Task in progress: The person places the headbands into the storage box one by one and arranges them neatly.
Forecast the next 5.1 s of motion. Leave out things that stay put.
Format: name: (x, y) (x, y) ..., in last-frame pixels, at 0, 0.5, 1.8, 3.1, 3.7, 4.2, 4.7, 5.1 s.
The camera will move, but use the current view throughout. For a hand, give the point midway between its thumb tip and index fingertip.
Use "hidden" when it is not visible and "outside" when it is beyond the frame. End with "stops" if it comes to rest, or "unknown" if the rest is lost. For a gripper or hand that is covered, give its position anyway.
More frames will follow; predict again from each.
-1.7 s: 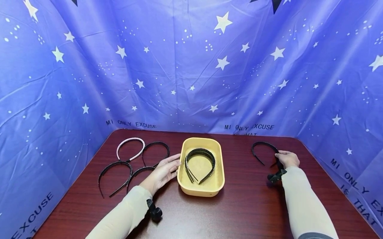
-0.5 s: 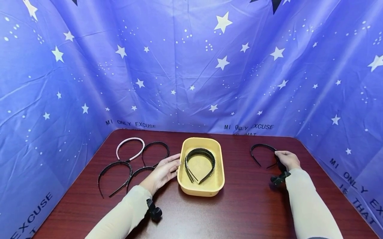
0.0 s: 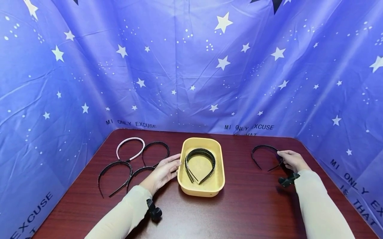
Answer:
black toothed headband: (266, 155) (263, 151) (238, 143) (209, 151) (202, 157) (201, 160) stops
right hand: (282, 155) (278, 150) (252, 139) (223, 145) (216, 150) (214, 153) stops

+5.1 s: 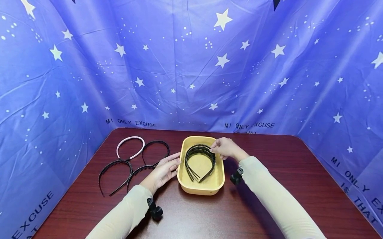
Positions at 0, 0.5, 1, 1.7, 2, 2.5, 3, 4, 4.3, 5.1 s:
left hand: (183, 158) (183, 158) (183, 158) (183, 158) (183, 158) (183, 158) (183, 158) (183, 158) (182, 158) (174, 158)
right hand: (214, 151) (214, 151) (213, 150) (216, 149) (219, 149) (224, 149) (227, 155) (225, 159) stops

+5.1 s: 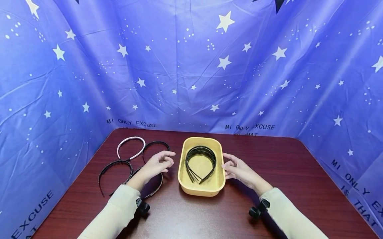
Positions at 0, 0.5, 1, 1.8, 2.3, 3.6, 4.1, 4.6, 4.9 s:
black toothed headband: (145, 182) (145, 182) (145, 182) (146, 182) (148, 179) (153, 166) (161, 161) (174, 158) (181, 155)
left hand: (175, 159) (161, 156) (147, 162) (144, 169) (143, 165) (145, 156) (151, 152) (164, 149) (169, 148)

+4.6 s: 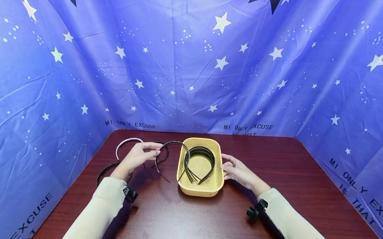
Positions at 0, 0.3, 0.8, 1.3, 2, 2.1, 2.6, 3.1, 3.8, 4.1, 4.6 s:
black toothed headband: (172, 158) (178, 155) (189, 157) (197, 158) (199, 159) stops
left hand: (162, 150) (167, 149) (178, 149) (188, 147) (192, 148) stops

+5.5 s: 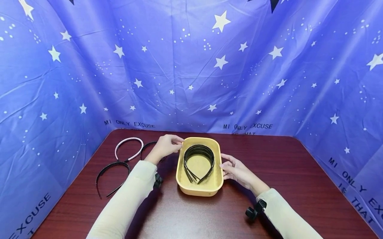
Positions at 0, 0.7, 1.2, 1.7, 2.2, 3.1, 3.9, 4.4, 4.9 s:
black toothed headband: (113, 177) (113, 177) (113, 177) (113, 177) (113, 177) (112, 177) (113, 177) (115, 177) (122, 176)
left hand: (185, 144) (164, 144) (143, 149) (129, 152) (118, 157) (114, 163) (112, 166) (114, 165) (120, 163)

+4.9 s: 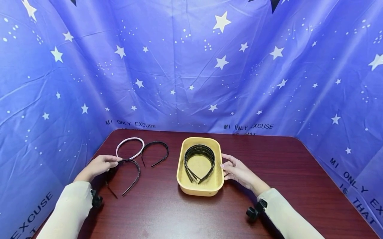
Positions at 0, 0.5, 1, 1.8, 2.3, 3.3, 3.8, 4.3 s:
black toothed headband: (123, 175) (131, 171) (136, 168) (148, 157) (158, 156) (178, 154) (186, 154) (193, 155)
left hand: (121, 163) (129, 158) (133, 154) (144, 146) (152, 145) (171, 142) (179, 142) (186, 144)

